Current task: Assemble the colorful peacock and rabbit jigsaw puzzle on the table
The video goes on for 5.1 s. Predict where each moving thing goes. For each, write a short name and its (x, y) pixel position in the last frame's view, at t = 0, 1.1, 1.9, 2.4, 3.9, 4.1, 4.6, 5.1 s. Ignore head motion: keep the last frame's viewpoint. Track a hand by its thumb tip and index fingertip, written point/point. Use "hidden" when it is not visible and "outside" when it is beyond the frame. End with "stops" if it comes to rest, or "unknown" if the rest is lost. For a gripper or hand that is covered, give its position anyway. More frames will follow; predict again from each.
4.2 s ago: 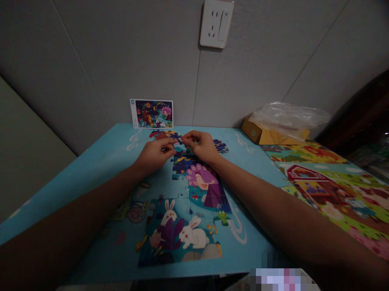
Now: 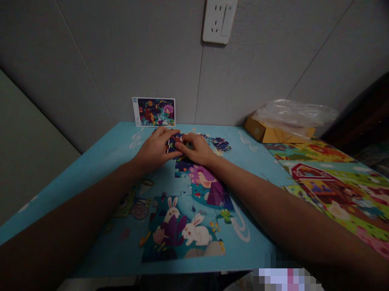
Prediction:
dark floral puzzle piece: (174, 143) (174, 144) (193, 142) hidden hidden hidden hidden hidden
left hand: (181, 152)/(180, 131) (172, 139)/(170, 136) (165, 145)/(158, 143) (166, 132)/(165, 134) (167, 144)/(161, 133) (172, 147)/(164, 137) (163, 144)/(158, 137) (162, 150)/(149, 146)
right hand: (175, 144)/(181, 150) (174, 146)/(176, 145) (198, 137)/(200, 133) (183, 138)/(179, 130) (200, 138)/(198, 134) stops

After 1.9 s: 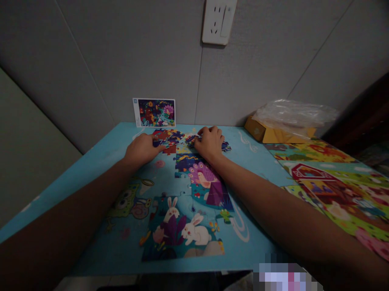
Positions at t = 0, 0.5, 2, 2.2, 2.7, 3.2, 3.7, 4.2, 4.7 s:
teal puzzle piece with yellow leaves: hidden hidden hidden hidden hidden hidden hidden (188, 142) (170, 142)
left hand: (165, 145)/(158, 143) (166, 133)/(165, 134) (167, 144)/(161, 133) (172, 147)/(164, 138) (163, 144)/(158, 137) (162, 150)/(149, 146) (175, 138)/(171, 142) (163, 148)/(150, 148) (169, 137)/(165, 137)
right hand: (198, 137)/(200, 133) (182, 138)/(179, 130) (199, 139)/(198, 135) (199, 139)/(197, 136) (199, 139)/(198, 136) (199, 139)/(197, 136) (176, 142)/(178, 145) (194, 137)/(199, 136) (175, 146)/(180, 149)

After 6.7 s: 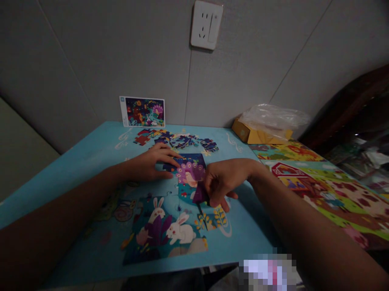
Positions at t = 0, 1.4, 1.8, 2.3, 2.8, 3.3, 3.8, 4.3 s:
teal puzzle piece with yellow leaves: (213, 220) (213, 232) stops
red and teal puzzle piece: hidden hidden hidden hidden hidden hidden (142, 138) (163, 150)
left hand: (172, 176)/(179, 170) (172, 176)/(179, 170) (172, 176)/(179, 169) (172, 176)/(179, 169) (172, 176)/(179, 169) (172, 176)/(179, 170) (147, 143)/(137, 137) (165, 143)/(165, 135)
right hand: (210, 216)/(220, 208) (206, 231)/(224, 209) (205, 232)/(220, 213) (211, 229)/(225, 213) (215, 228)/(225, 215) (215, 223)/(220, 215) (178, 173)/(182, 179) (177, 158)/(178, 157)

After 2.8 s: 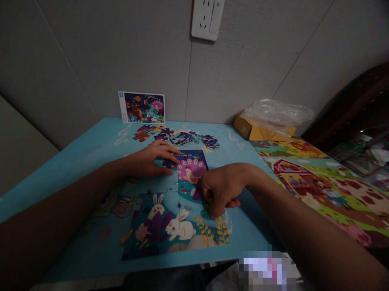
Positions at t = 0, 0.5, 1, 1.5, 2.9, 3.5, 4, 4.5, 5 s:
red puzzle piece: hidden hidden (158, 145) (158, 145) (158, 145) (158, 146) (168, 145) (140, 143) hidden
red and teal puzzle piece: hidden hidden (142, 134) (163, 146) (139, 140) hidden hidden hidden hidden
left hand: (172, 173)/(179, 166) (172, 172)/(179, 166) (147, 140)/(137, 133) (165, 139)/(164, 131) (131, 133)/(134, 136) (159, 152)/(157, 140) (169, 143)/(168, 144) (141, 140)/(140, 134) (158, 147)/(160, 137)
right hand: (215, 224)/(225, 211) (215, 219)/(221, 212) (178, 170)/(182, 175) (177, 154)/(178, 153) (181, 147)/(187, 155) (181, 149)/(186, 156) (175, 156)/(177, 160) (183, 147)/(188, 156) (184, 148)/(190, 158)

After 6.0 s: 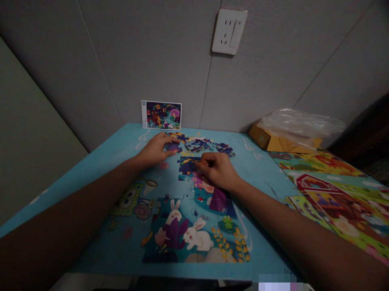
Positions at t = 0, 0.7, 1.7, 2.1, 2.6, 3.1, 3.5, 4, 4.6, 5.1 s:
purple puzzle piece: (173, 147) (162, 140) hidden hidden hidden hidden hidden hidden hidden hidden
blue patterned puzzle piece: hidden (194, 145) (194, 145) (194, 145) (194, 145) (190, 146) (191, 146) (187, 148) (186, 147) (169, 144)
left hand: (175, 152)/(180, 142) (157, 134)/(164, 133) (174, 153)/(177, 147) (171, 151)/(177, 147) (172, 148)/(181, 149) (177, 158)/(185, 154) (182, 161)/(186, 154) (183, 151)/(182, 158) (182, 151)/(177, 155) (169, 142)/(165, 149)
right hand: (196, 165)/(205, 172) (196, 170)/(204, 175) (201, 158)/(203, 164) (212, 156)/(208, 156) (201, 158)/(203, 159) (191, 151)/(191, 145) (195, 149)/(191, 147) (195, 149)/(185, 150) (194, 151)/(186, 136) (197, 149)/(196, 134)

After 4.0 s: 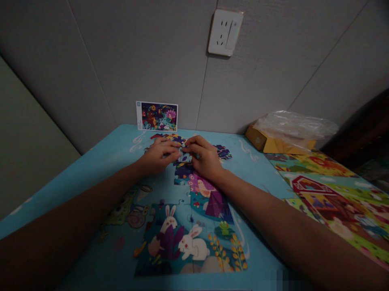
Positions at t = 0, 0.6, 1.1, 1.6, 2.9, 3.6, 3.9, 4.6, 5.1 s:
blue patterned puzzle piece: (183, 150) (182, 150) (165, 146) hidden hidden hidden hidden hidden hidden
navy and orange puzzle piece: hidden hidden hidden hidden hidden (190, 147) (190, 147) (181, 149) (177, 150)
left hand: (179, 154)/(178, 160) (178, 153)/(173, 158) (165, 145)/(161, 152) unknown
right hand: (191, 152)/(181, 153) (190, 153)/(182, 139) (194, 151)/(193, 136) (193, 154)/(194, 137) (186, 152)/(180, 145) (197, 150)/(196, 140) (195, 151)/(194, 143) (185, 154)/(179, 144) (185, 152)/(180, 144)

